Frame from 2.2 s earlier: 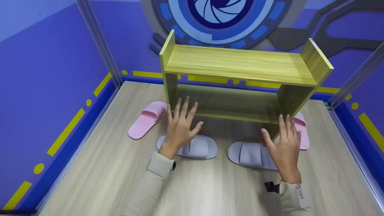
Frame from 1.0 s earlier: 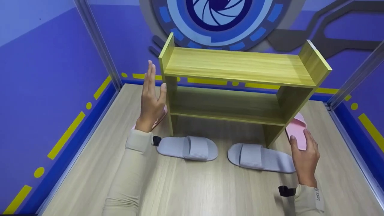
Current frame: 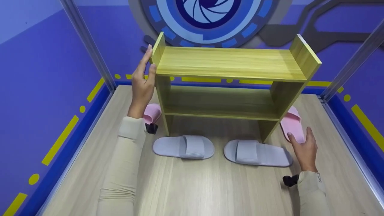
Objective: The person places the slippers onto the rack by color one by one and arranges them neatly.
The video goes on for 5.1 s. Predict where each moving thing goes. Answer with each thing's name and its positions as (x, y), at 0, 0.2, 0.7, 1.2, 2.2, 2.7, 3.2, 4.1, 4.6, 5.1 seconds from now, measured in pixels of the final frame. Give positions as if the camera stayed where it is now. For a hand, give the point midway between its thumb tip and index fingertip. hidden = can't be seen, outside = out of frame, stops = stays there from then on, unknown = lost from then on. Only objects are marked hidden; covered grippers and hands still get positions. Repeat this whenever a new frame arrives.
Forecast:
pink slipper: (292, 125) (292, 125) (292, 125) (292, 125) (293, 126) (294, 129) (295, 134) (293, 135) (299, 136) (302, 135)
right hand: (301, 132) (301, 134) (296, 137) (292, 137) (297, 139) (299, 142) (304, 146) (303, 148) (313, 147) (321, 147)

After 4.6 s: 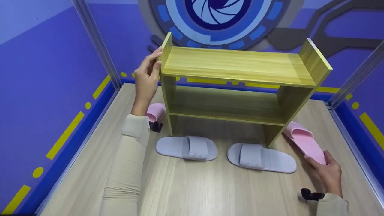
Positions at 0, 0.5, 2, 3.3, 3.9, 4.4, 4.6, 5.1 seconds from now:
pink slipper: (305, 142) (308, 141) (318, 154) (300, 144) (293, 137) (283, 130) (283, 125) (281, 118)
right hand: (319, 154) (327, 154) (344, 162) (328, 151) (322, 145) (313, 138) (315, 135) (315, 129)

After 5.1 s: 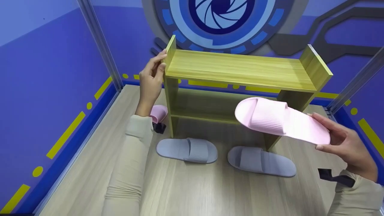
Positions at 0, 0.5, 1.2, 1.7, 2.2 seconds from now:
pink slipper: (282, 121) (282, 113) (278, 102) (275, 97) (274, 85)
right hand: (315, 133) (316, 127) (310, 120) (308, 118) (301, 108)

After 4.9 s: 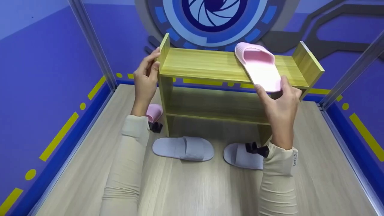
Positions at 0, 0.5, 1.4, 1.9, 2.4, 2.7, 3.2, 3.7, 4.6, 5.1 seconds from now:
pink slipper: (152, 115) (152, 115) (152, 115) (152, 115) (152, 115) (152, 115) (150, 119) stops
left hand: (163, 61) (163, 60) (158, 65) (150, 94) (143, 117) (140, 125) unknown
right hand: (270, 83) (261, 79) (268, 81) (291, 76) (316, 73) (321, 71) (320, 72) stops

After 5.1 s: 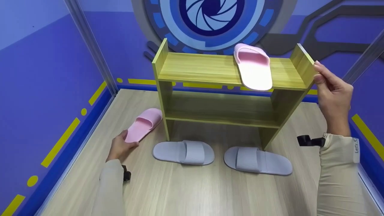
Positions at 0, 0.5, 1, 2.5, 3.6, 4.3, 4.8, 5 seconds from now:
pink slipper: (143, 126) (140, 129) (133, 132) (139, 141) (161, 126) (173, 112) (184, 104) (190, 99)
left hand: (135, 139) (130, 140) (123, 142) (121, 146) (139, 134) (148, 123) (156, 117) (161, 114)

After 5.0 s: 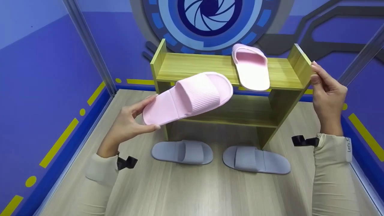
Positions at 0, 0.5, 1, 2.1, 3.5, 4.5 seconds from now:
pink slipper: (188, 99) (198, 85) (198, 71) (201, 69) (210, 67) (214, 65)
left hand: (159, 114) (173, 103) (179, 90) (191, 82) (204, 83) (210, 81)

